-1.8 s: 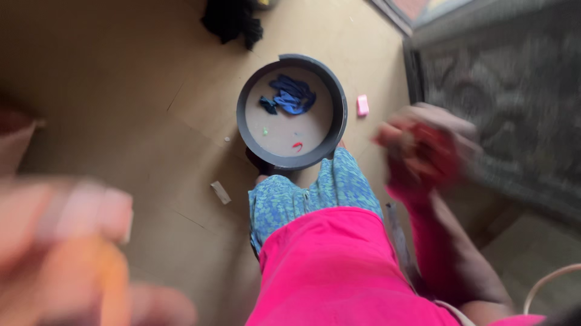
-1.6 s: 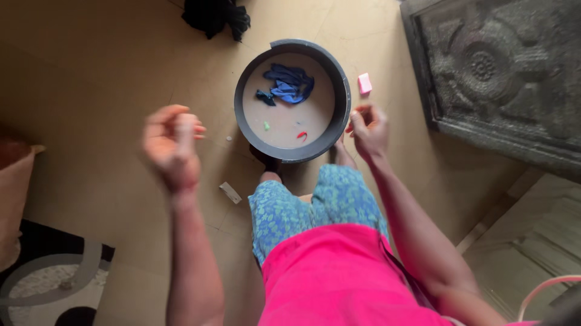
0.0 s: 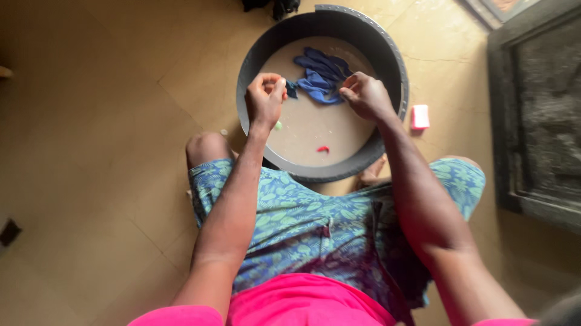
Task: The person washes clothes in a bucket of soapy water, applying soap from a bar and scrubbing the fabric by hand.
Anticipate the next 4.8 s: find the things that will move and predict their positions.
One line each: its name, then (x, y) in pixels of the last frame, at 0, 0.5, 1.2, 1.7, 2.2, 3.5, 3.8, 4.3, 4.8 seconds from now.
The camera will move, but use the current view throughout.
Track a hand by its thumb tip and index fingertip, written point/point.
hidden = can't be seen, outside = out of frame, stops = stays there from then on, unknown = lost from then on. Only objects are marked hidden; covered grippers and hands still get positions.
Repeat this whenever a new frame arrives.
royal blue cloth: (321, 76) (321, 76) (321, 76) (296, 76) (307, 93) (368, 85) (343, 70) (339, 76) (352, 114)
left hand: (282, 82)/(280, 82) (290, 100)/(287, 98) (277, 43)/(272, 43) (289, 22)/(280, 33) (285, 30)/(278, 36) (343, 82)/(353, 86) (303, 37)/(336, 52) (314, 75)/(316, 50) (332, 122)/(340, 108)
right hand: (342, 90)/(347, 87) (328, 143)/(331, 143) (294, 143)/(305, 114) (294, 115)/(304, 108) (306, 131)/(314, 120) (372, 72)/(367, 78) (355, 74)/(338, 87) (362, 74)/(355, 50) (369, 96)/(356, 71)

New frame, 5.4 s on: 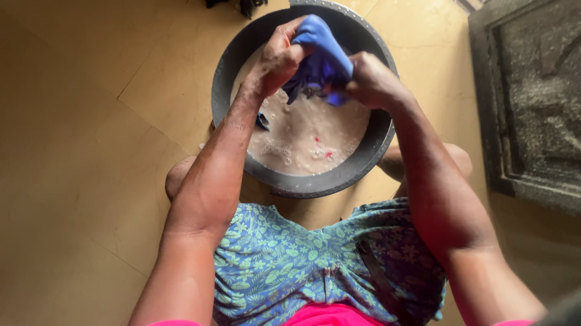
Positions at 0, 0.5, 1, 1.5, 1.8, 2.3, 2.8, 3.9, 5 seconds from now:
royal blue cloth: (320, 62) (332, 78) (342, 68) (332, 73) (323, 87) (325, 78) (325, 79) (335, 55) (335, 55)
teal-blue lace bra: (261, 121) (261, 121) (261, 121) (261, 121) (261, 121) (261, 121) (261, 121) (251, 148) (326, 101)
left hand: (312, 48)/(320, 50) (307, 82)/(305, 78) (318, 77)/(324, 62) (316, 57)/(325, 59) (320, 53)/(330, 56) (295, 98)/(305, 87) (316, 81)/(313, 80) (296, 26)/(285, 32) (307, 63)/(311, 87)
right hand: (331, 92)/(332, 82) (349, 42)/(340, 39) (353, 48)/(345, 47) (343, 83)/(342, 73) (347, 80)/(337, 77) (359, 35)/(341, 43) (349, 69)/(349, 58) (287, 121)/(284, 126) (333, 73)/(332, 74)

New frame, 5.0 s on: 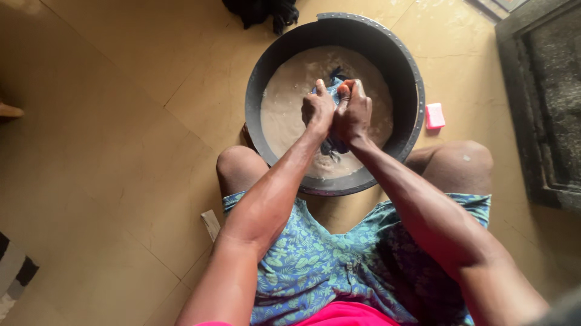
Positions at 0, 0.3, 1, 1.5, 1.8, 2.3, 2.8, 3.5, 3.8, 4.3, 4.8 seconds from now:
teal-blue lace bra: (334, 109) (329, 98) (339, 92) (343, 90) (347, 95) (354, 89) (346, 93) (344, 117) (341, 99) (334, 110) (339, 118)
left hand: (321, 78)/(325, 101) (331, 82)/(337, 98) (326, 93)/(321, 96) (316, 81)/(323, 93) (325, 89)/(338, 100) (324, 75)/(324, 83) (333, 76)/(334, 80) (336, 88)/(336, 105) (307, 67)/(325, 72) (311, 81)/(319, 84) (315, 80)/(317, 95)
right hand: (345, 87)/(343, 88) (344, 84)/(345, 95) (331, 94)/(330, 100) (331, 101)/(329, 111) (331, 102)/(335, 103) (369, 66)/(353, 73) (366, 62)/(359, 88) (352, 69)/(348, 96) (336, 80)/(332, 93) (314, 121)/(318, 127) (333, 95)/(335, 106)

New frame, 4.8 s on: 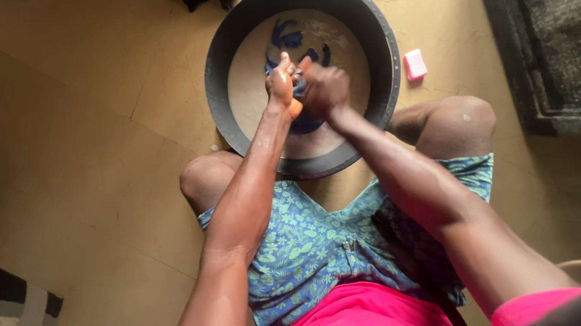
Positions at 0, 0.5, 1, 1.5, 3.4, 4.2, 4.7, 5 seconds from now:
teal-blue lace bra: (303, 101) (302, 96) (294, 86) (286, 96) (302, 82) (302, 69) (291, 80) (291, 98)
pink soap bar: (415, 65) (415, 65) (415, 65) (415, 65) (415, 65) (411, 65) outside (355, 88)
left hand: (280, 52)/(285, 70) (271, 42)/(268, 59) (257, 24)/(275, 45) (271, 53)/(268, 61) (267, 40)/(278, 47) (251, 43)/(266, 55) (246, 50)/(246, 61) (268, 40)/(273, 57)
right hand: (300, 67)/(306, 78) (308, 62)/(314, 65) (367, 14)/(366, 23) (351, 32)/(354, 37) (438, 36)/(447, 26) (390, 84)/(399, 67) outside (340, 43)/(330, 43)

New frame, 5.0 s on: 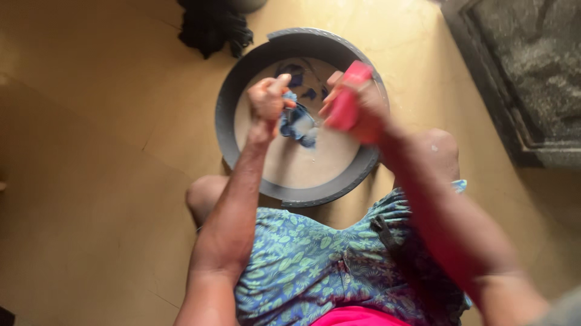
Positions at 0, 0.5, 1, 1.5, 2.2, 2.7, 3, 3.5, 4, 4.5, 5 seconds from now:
teal-blue lace bra: (298, 122) (276, 168) (284, 141) (297, 135) (306, 126) (309, 140) (311, 148) (311, 133) (314, 127) (321, 118) (312, 122)
pink soap bar: (348, 95) (299, 130) (295, 116) (306, 105) (317, 105) (291, 127) (311, 109) (319, 100) (323, 100) (288, 125) (326, 103)
left hand: (285, 74)/(286, 88) (294, 115)/(295, 126) (270, 102)/(267, 110) (304, 103)/(303, 115) (300, 105)/(306, 116) (307, 119)/(316, 127) (314, 127)/(318, 132) (302, 101)/(303, 109) (303, 108)/(310, 114) (301, 116)/(306, 120) (318, 117)/(325, 123)
right hand: (341, 80)/(334, 81) (292, 116)/(287, 118) (289, 124)/(294, 118) (300, 113)/(304, 105) (306, 117)/(306, 114) (281, 127)/(298, 120) (302, 109)/(317, 116) (309, 99)/(314, 109) (315, 113)/(316, 108) (293, 133)/(299, 121) (317, 111)/(319, 113)

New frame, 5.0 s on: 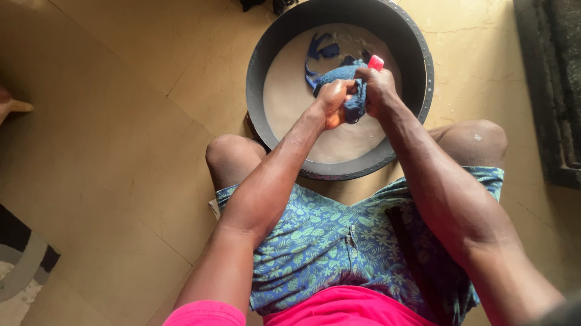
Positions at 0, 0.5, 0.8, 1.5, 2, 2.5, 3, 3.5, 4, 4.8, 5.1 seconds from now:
teal-blue lace bra: (347, 86) (332, 95) (337, 100) (349, 95) (332, 76) (334, 91) (340, 99) (341, 124) (343, 117) (333, 118) (338, 110)
pink soap bar: (375, 64) (347, 81) (355, 79) (352, 83) (360, 63) (355, 76) (364, 70) (348, 74) (361, 55) (333, 87) (346, 76)
left hand: (355, 81)/(362, 88) (328, 69)/(337, 78) (322, 62)/(336, 68) (331, 50)/(347, 67) (323, 60)/(339, 65) (334, 72)/(349, 75) (339, 72)/(343, 78) (343, 76)/(356, 83) (349, 80)/(356, 82) (316, 63)/(322, 71) (321, 35)/(323, 60)
right hand: (355, 74)/(357, 75) (335, 94)/(334, 89) (342, 70)/(335, 71) (328, 91)/(325, 92) (339, 57)/(365, 56) (338, 67)/(358, 67) (352, 64)/(364, 70) (330, 74)/(348, 68) (345, 61)/(350, 69) (328, 96)/(328, 83) (342, 87)/(342, 79)

